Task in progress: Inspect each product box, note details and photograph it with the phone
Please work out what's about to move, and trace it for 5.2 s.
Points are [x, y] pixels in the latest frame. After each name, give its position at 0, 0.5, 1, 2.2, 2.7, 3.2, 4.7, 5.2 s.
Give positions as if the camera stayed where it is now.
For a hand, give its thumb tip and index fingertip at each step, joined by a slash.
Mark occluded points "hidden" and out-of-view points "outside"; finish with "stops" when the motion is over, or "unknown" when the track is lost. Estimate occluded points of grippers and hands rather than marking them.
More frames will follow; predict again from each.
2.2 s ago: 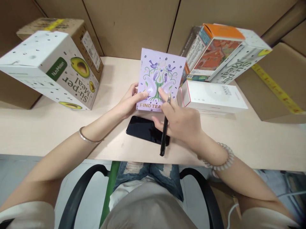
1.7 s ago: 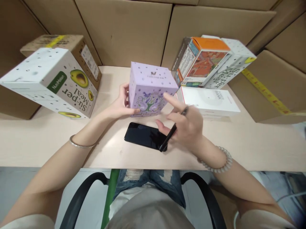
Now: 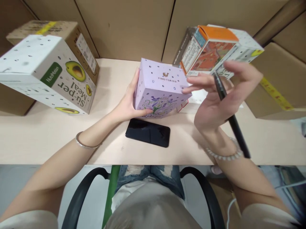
purple tea box: [162, 89] [162, 89] [165, 88] hidden [141, 83] [137, 76] hidden [255, 58]
black pen: [231, 116] [264, 30] [232, 36] [155, 116] [164, 101] stops
black smartphone: [148, 132] [148, 132] [148, 132] [148, 132] [146, 134] [159, 103] [141, 132] [148, 132]
right hand: [235, 93]/[215, 81] [155, 71]/[182, 73] [162, 73]/[183, 79] [159, 120]/[167, 121] [152, 146]/[150, 129] [157, 126]/[168, 93] [148, 146]/[141, 125] [147, 142]/[143, 119]

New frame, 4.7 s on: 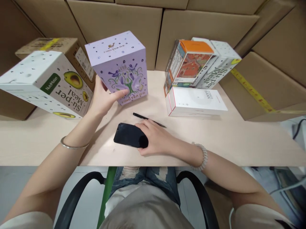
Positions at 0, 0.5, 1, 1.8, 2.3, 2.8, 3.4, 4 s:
purple tea box: hidden [213, 72] [216, 76] [248, 76] [239, 77] [239, 77] [224, 76] [236, 75]
black smartphone: [132, 135] [139, 135] [139, 135] [142, 138] [139, 136] stops
flat white box with red trim: [197, 102] [197, 102] [197, 102] [197, 102] [201, 107] [198, 108] [180, 102] [193, 103]
right hand: [139, 148]/[133, 129] [139, 145]/[136, 123] [139, 145]/[134, 120] [137, 144]/[131, 117] [174, 137]/[169, 133] [217, 116]/[223, 104] [189, 100]/[260, 81] [204, 100]/[271, 77]

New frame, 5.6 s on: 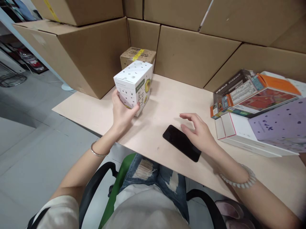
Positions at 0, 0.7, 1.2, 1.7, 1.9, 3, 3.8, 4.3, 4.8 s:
black pen: hidden hidden hidden hidden hidden hidden [198, 123] [198, 125] [250, 144]
white avocado Super Meal box: [135, 86] [196, 98] [214, 107] [204, 116] [209, 119] [209, 107] [191, 89] [189, 97] [196, 104]
left hand: [141, 105]/[122, 88] [175, 98]/[174, 92] [179, 116]/[179, 103] [182, 104]/[179, 99] [183, 109]/[184, 117] [177, 100]/[182, 111] [175, 105]/[180, 107] [163, 96]/[173, 96] [168, 99]/[178, 99]
right hand: [182, 125]/[179, 117] [206, 124]/[199, 119] [197, 133]/[200, 117] [204, 128]/[223, 115] [208, 126]/[217, 118] [215, 138]/[198, 120] [210, 132]/[211, 126] [211, 135]/[209, 136] [234, 119]/[226, 117]

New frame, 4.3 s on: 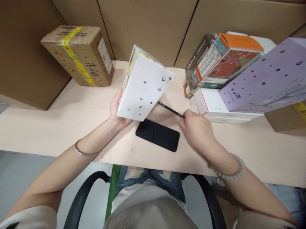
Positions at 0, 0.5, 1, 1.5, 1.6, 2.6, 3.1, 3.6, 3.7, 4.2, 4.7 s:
black pen: [172, 111] [218, 124] [202, 132] [205, 128] [229, 135] [217, 165] [219, 164] [180, 127] [166, 115] [165, 112] [165, 112]
white avocado Super Meal box: [143, 85] [152, 93] [161, 101] [158, 101] [155, 101] [156, 100] [157, 100] [149, 94] [145, 91] [140, 86] [138, 84]
left hand: [123, 89]/[136, 85] [130, 91]/[141, 88] [138, 96]/[149, 95] [138, 94]/[148, 91] [136, 94]/[146, 91] [135, 94]/[144, 91] [134, 95]/[145, 92] [127, 91]/[140, 94] [124, 90]/[136, 90] [120, 87]/[132, 81] [122, 86]/[130, 78]
right hand: [186, 119]/[185, 119] [198, 100]/[192, 98] [181, 115]/[179, 99] [190, 110]/[187, 98] [217, 110]/[202, 96] [181, 123]/[178, 126] [183, 121]/[185, 125] [184, 112]/[177, 112] [182, 113]/[176, 112] [162, 137]/[164, 121] [166, 140]/[165, 122]

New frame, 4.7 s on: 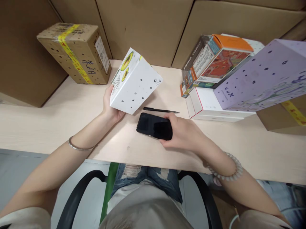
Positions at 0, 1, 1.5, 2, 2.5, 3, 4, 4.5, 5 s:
black smartphone: [155, 127] [187, 100] [156, 134] [153, 132] [153, 132] [153, 131] [151, 131] [155, 129] [155, 129]
white avocado Super Meal box: [134, 81] [138, 84] [137, 80] [170, 51] [192, 56] [197, 48] [198, 36] stops
small brown carton with yellow tape: [77, 53] [77, 53] [77, 53] [77, 53] [77, 53] [77, 53] [77, 53] [103, 51] [157, 78]
left hand: [119, 84]/[127, 77] [118, 83]/[127, 77] [114, 79]/[119, 73] [150, 75]/[127, 59] [183, 83]/[171, 54] [185, 71]/[183, 42] [103, 68]/[42, 31] [112, 66]/[57, 27] unknown
right hand: [162, 138]/[161, 120] [170, 126]/[199, 93] [162, 143]/[153, 123] [157, 142]/[153, 126] [155, 143]/[152, 125] [154, 143]/[152, 123] [159, 138]/[154, 123] [157, 125]/[157, 114] [173, 107]/[172, 88]

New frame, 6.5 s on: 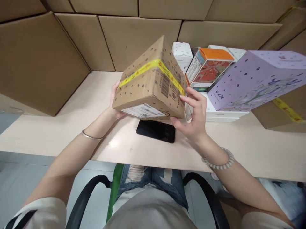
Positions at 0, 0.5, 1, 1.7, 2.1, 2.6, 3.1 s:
black pen: [160, 114] [160, 114] [160, 114] [169, 107] [174, 97] [203, 53] [183, 41]
small brown carton with yellow tape: [151, 83] [151, 85] [143, 87] [150, 88] [145, 84] stops
right hand: [168, 119]/[178, 96] [158, 128]/[161, 99] [165, 107]/[167, 86] [163, 109]/[169, 114] [171, 105]/[169, 112] [145, 82]/[163, 82] [144, 85]/[154, 82]

